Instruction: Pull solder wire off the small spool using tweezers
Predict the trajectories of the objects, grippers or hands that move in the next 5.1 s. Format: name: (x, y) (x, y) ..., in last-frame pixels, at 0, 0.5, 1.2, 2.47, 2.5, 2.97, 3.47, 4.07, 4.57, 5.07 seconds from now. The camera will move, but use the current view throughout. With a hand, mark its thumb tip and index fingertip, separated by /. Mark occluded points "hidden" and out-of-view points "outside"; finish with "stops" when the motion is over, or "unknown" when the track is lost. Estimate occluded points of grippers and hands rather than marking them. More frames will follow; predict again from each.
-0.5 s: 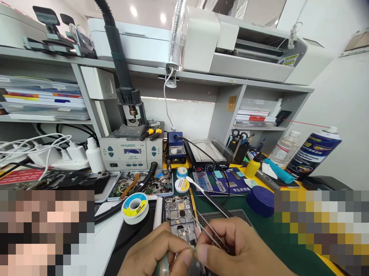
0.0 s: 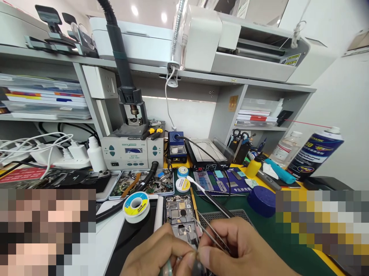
metal tweezers: (212, 232) (212, 227) (220, 213) (250, 237) (247, 224) (234, 201) (230, 214) (232, 216) (223, 225) (224, 225)
right hand: (194, 258)/(206, 263) (195, 248)/(205, 257) (204, 206)/(207, 234) (216, 202)/(200, 202) (219, 199)/(201, 202) (209, 197)/(212, 227) (205, 211)/(225, 254) (200, 215)/(220, 251) (204, 219)/(201, 230) (208, 215)/(200, 217)

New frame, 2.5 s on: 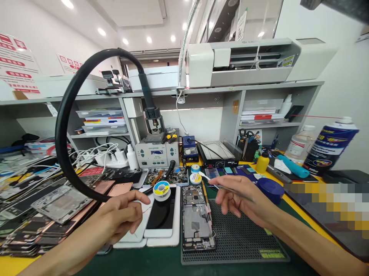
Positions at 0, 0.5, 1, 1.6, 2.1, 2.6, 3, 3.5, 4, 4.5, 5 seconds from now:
white solder wire spool: (161, 191) (161, 191) (161, 191) (161, 191) (161, 191) (161, 191) (163, 190) (169, 171) (183, 167) (187, 179) (192, 193)
metal tweezers: (234, 192) (226, 179) (223, 187) (224, 189) (220, 197) (222, 198) (214, 192) (223, 211) (209, 210) stops
left hand: (148, 205)/(148, 205) (147, 200)/(146, 194) (123, 213)/(125, 209) (141, 230)/(141, 223) (130, 220)/(142, 202) (137, 207)/(143, 200) (161, 198)/(169, 180) (167, 179)/(171, 163) (182, 174)/(179, 156) (178, 190)/(180, 167) (183, 209)/(189, 180)
right hand: (216, 179)/(206, 184) (211, 179)/(214, 201) (207, 189)/(224, 219) (204, 191)/(220, 216) (208, 195)/(207, 205) (212, 194)/(207, 197) (228, 212)/(213, 209) (223, 206)/(212, 205) (206, 177)/(202, 160) (191, 182)/(187, 181) (199, 178)/(193, 180)

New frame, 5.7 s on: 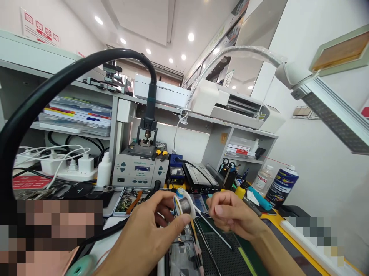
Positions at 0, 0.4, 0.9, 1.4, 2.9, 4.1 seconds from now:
white solder wire spool: (184, 207) (168, 187) (190, 222) (201, 246) (185, 224) (190, 239)
left hand: (188, 213)/(177, 201) (169, 181)/(166, 188) (191, 210)/(186, 225) (205, 241)/(194, 243) (174, 232)/(191, 212) (174, 247)/(195, 223)
right hand: (215, 211)/(214, 217) (194, 234)/(201, 238) (194, 198)/(194, 197) (192, 197)/(192, 197) (225, 220)/(229, 226) (198, 222)/(206, 226)

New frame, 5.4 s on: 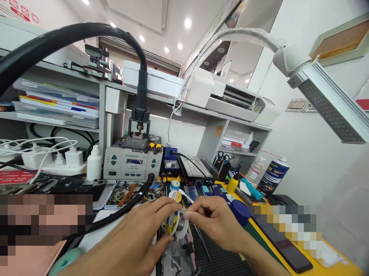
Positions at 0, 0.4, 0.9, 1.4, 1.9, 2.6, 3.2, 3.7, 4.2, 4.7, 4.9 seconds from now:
white solder wire spool: (178, 222) (179, 234) (178, 215) (171, 205) (167, 202) (174, 209) (174, 212) (174, 216) (171, 213) (171, 206) (165, 200)
left hand: (163, 234)/(186, 208) (166, 240)/(190, 214) (171, 235)/(177, 198) (174, 199)/(178, 193) (173, 193)/(176, 190) (169, 214)/(181, 202) (182, 213)/(181, 205) (181, 212)/(183, 213) (179, 209)/(178, 217) (178, 204)/(176, 213) (172, 197)/(171, 207)
right hand: (183, 216)/(188, 222) (185, 225)/(190, 225) (183, 204)/(178, 213) (187, 201)/(183, 213) (188, 209)/(184, 198) (181, 211)/(184, 214) (179, 216)/(181, 218) (183, 220)/(185, 222) (180, 216)/(184, 221) (183, 210)/(187, 217) (186, 203)/(190, 211)

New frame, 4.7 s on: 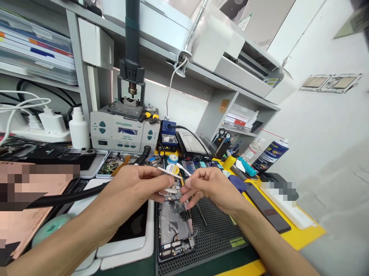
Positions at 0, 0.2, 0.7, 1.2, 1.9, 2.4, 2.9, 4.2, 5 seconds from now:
white solder wire spool: (171, 178) (164, 171) (161, 170) (169, 188) (168, 182) (172, 185) (168, 184) (183, 209) (185, 214)
metal tweezers: (202, 214) (202, 214) (202, 214) (194, 185) (222, 183) (211, 188) (210, 190) (218, 202) (217, 204)
left hand: (179, 176)/(175, 185) (173, 169)/(171, 179) (172, 169)/(166, 181) (176, 191)/(168, 198) (173, 173)/(175, 181) (176, 176)/(178, 185) (175, 174)/(176, 182) (187, 210)/(185, 220) (184, 214)/(182, 219)
right hand: (184, 183)/(187, 189) (187, 176)/(190, 183) (193, 180)/(192, 179) (195, 198)/(194, 194) (226, 191)/(216, 187) (202, 191)/(208, 209) (197, 193)/(197, 206) (212, 209)/(212, 222) (205, 219)/(206, 227)

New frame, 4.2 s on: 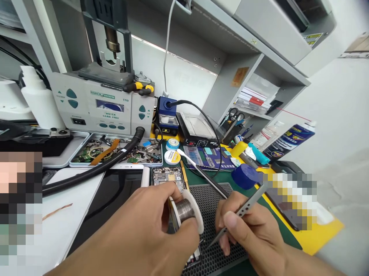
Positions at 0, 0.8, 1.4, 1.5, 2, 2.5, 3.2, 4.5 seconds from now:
white solder wire spool: (186, 212) (189, 217) (189, 217) (189, 217) (193, 218) stops
metal tweezers: (241, 212) (240, 216) (238, 216) (237, 216) (240, 213) (241, 213) (227, 199) (222, 194)
left hand: (191, 215)/(188, 229) (187, 218)/(184, 223) (189, 219)/(185, 223) (188, 220)/(184, 222) (188, 224)/(190, 221) (189, 224)/(189, 221) (186, 218)/(185, 218) (189, 226)/(188, 223)
right hand: (226, 214)/(225, 231) (217, 229)/(219, 241) (216, 232)/(219, 243) (217, 229)/(218, 241) (220, 225)/(221, 239) (217, 224)/(220, 237) (210, 215)/(214, 227) (210, 211)/(213, 225)

